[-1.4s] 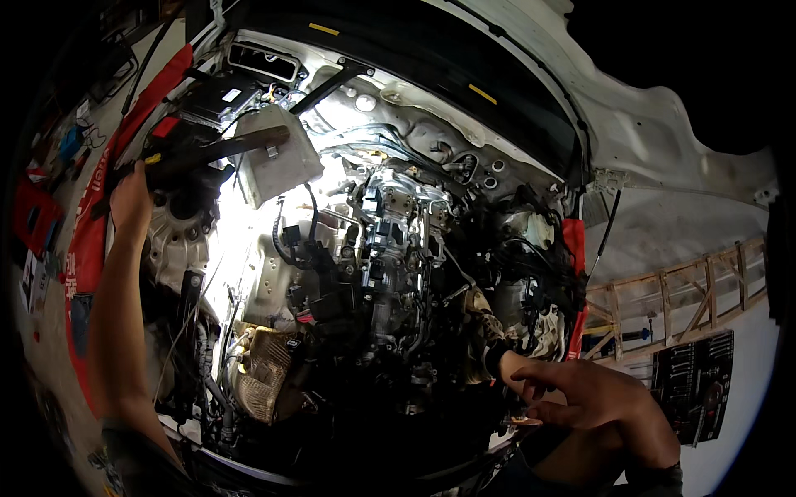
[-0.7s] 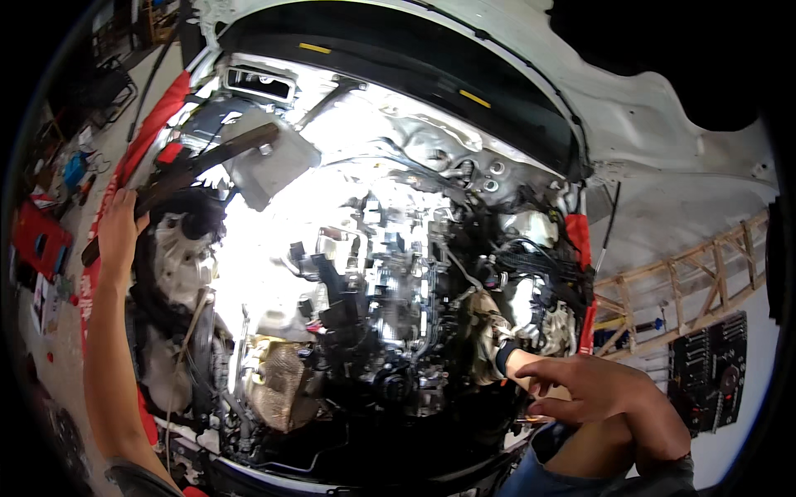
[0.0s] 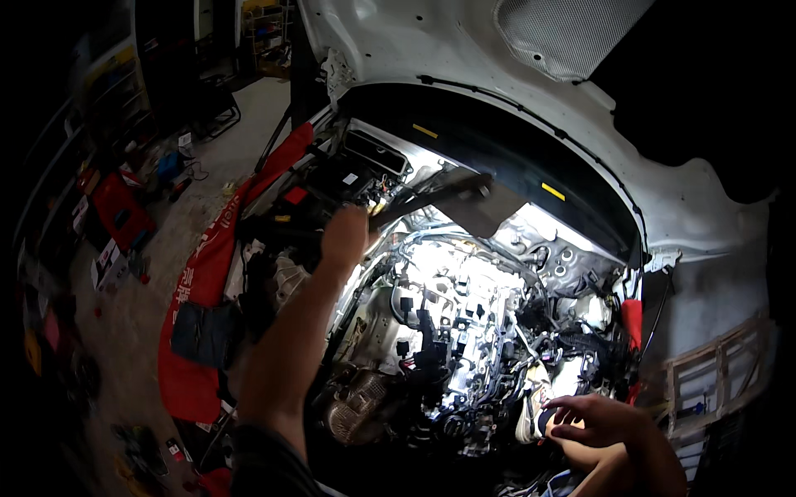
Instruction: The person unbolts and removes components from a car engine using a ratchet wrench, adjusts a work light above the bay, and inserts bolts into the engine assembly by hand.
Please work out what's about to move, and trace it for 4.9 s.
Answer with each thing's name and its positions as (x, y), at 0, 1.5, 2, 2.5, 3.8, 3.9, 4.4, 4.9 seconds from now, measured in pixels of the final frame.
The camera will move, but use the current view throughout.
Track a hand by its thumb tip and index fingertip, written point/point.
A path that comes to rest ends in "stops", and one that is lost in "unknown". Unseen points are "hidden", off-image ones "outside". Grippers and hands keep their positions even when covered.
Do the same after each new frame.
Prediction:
work light with boxy metal shade and long arm: (454, 196) (479, 183) (452, 253) (448, 221) (467, 274) stops
left hand: (378, 235)/(361, 222) (388, 225)/(386, 206) (373, 241)/(373, 223) (373, 231)/(372, 213) (479, 368)/(482, 371) (516, 381)/(522, 390) (514, 330)/(518, 326) (515, 335)/(515, 331)
right hand: (556, 435)/(549, 413) (576, 440)/(557, 406) (562, 449)/(554, 424) (554, 453)/(545, 431) (543, 329)/(546, 327) (522, 313)/(526, 311) (515, 314)/(518, 312) (513, 314)/(518, 313)

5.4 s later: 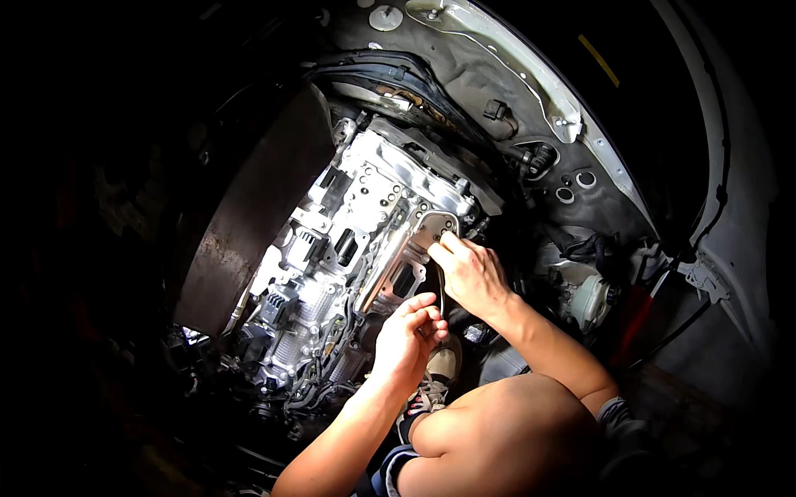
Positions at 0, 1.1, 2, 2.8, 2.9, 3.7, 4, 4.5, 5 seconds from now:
handful of small metal bolts: hidden hidden (426, 323) hidden hidden hidden (421, 355) (427, 364) (422, 362)
left hand: (424, 310)/(432, 298) (427, 305)/(436, 295) (424, 301)/(431, 290) (416, 310)/(423, 298) (416, 311)/(424, 299) (395, 262)/(414, 283) (409, 318)/(426, 344) (415, 333)/(432, 351) (410, 329)/(429, 347)
right hand: (439, 256)/(443, 256) (436, 249)/(451, 250) (438, 253)/(445, 251) (442, 255)/(443, 252) (444, 256)/(443, 253) (382, 171)/(385, 165) (366, 167)/(361, 158) (369, 170)/(360, 159) (370, 172)/(359, 160)

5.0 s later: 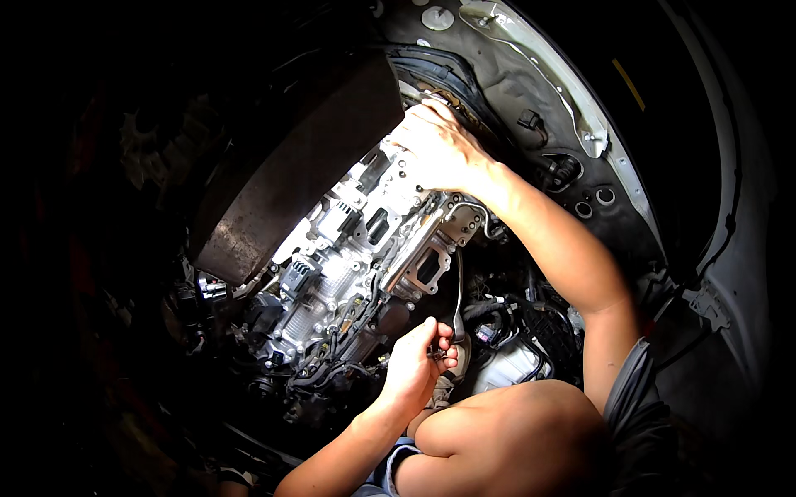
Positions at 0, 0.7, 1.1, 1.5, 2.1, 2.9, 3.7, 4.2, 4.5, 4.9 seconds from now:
handful of small metal bolts: (437, 352) (436, 341) (441, 342) (442, 339) (439, 338) (441, 339) (440, 340) (442, 345) (445, 343) (439, 322)
left hand: (428, 317)/(445, 337) (428, 304)/(446, 319) (434, 306)/(450, 322) (436, 303)/(452, 319) (432, 301)/(449, 318) (435, 303)/(451, 319) (435, 304)/(451, 320) (436, 309)/(452, 325) (437, 307)/(454, 323) (427, 286)/(448, 301)

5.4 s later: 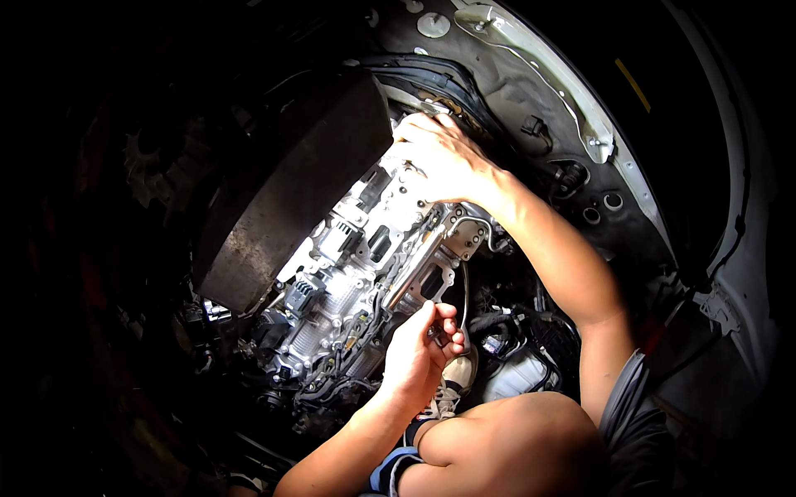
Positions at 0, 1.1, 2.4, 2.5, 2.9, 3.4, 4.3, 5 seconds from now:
handful of small metal bolts: (439, 335) (438, 334) (409, 324) (405, 325) (414, 332) stops
left hand: (427, 301)/(450, 315) (427, 302)/(452, 313) (380, 290)/(420, 279) (377, 291)/(417, 280) (390, 294)/(428, 287) (390, 295)/(427, 287) (392, 298)/(431, 290) (394, 301)/(431, 293)
right hand: (406, 178)/(401, 164) (424, 180)/(418, 172) (396, 198)/(397, 184) (390, 202)/(391, 189) (391, 205)/(383, 194) (390, 198)/(392, 185) stops

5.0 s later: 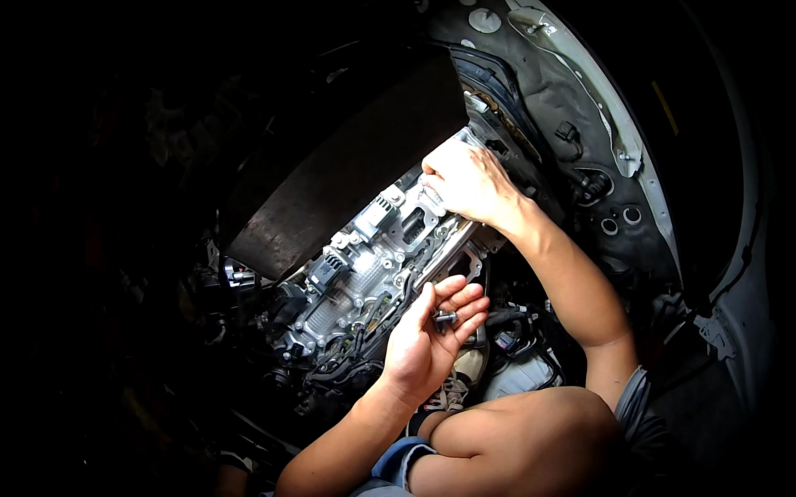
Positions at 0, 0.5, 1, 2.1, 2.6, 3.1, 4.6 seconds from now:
handful of small metal bolts: (443, 319) (445, 319) (450, 321) (442, 329) (448, 327) (450, 324) (455, 335)
left hand: (425, 285)/(461, 281) (428, 284)/(463, 282) (433, 288)/(467, 284) (425, 295)/(456, 296) (435, 293)/(463, 294) (435, 291)/(466, 291) (445, 298)/(466, 318)
right hand: (428, 179)/(434, 172) (424, 182)/(430, 170) (430, 182)/(433, 175) (415, 181)/(423, 173) (421, 185)/(418, 162) (432, 180)/(429, 166) (487, 192)/(488, 188)

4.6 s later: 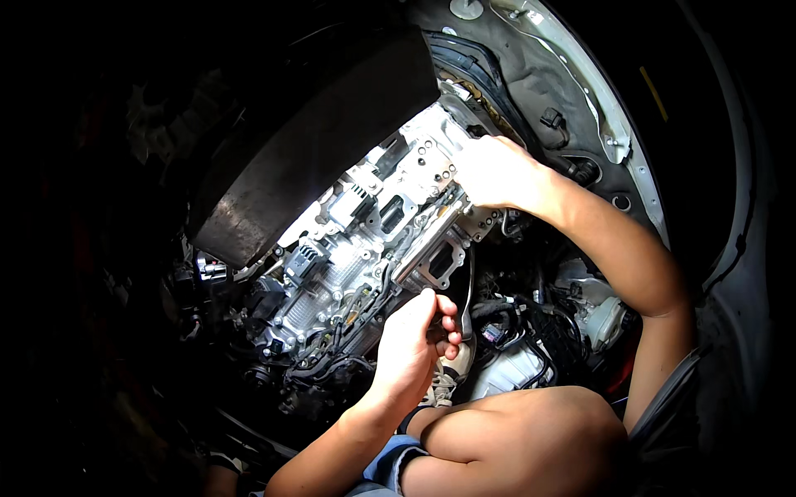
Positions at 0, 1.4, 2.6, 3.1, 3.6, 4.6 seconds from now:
left hand: (425, 290)/(448, 309) (434, 193)/(427, 190) (433, 197)/(433, 192) (431, 197)/(432, 189) (430, 197)/(426, 193) (439, 196)/(431, 188)
right hand: (469, 179)/(470, 175) (454, 173)/(458, 167) (471, 174)/(467, 170) (467, 180)/(462, 173) (456, 181)/(455, 174) (473, 178)/(468, 174)

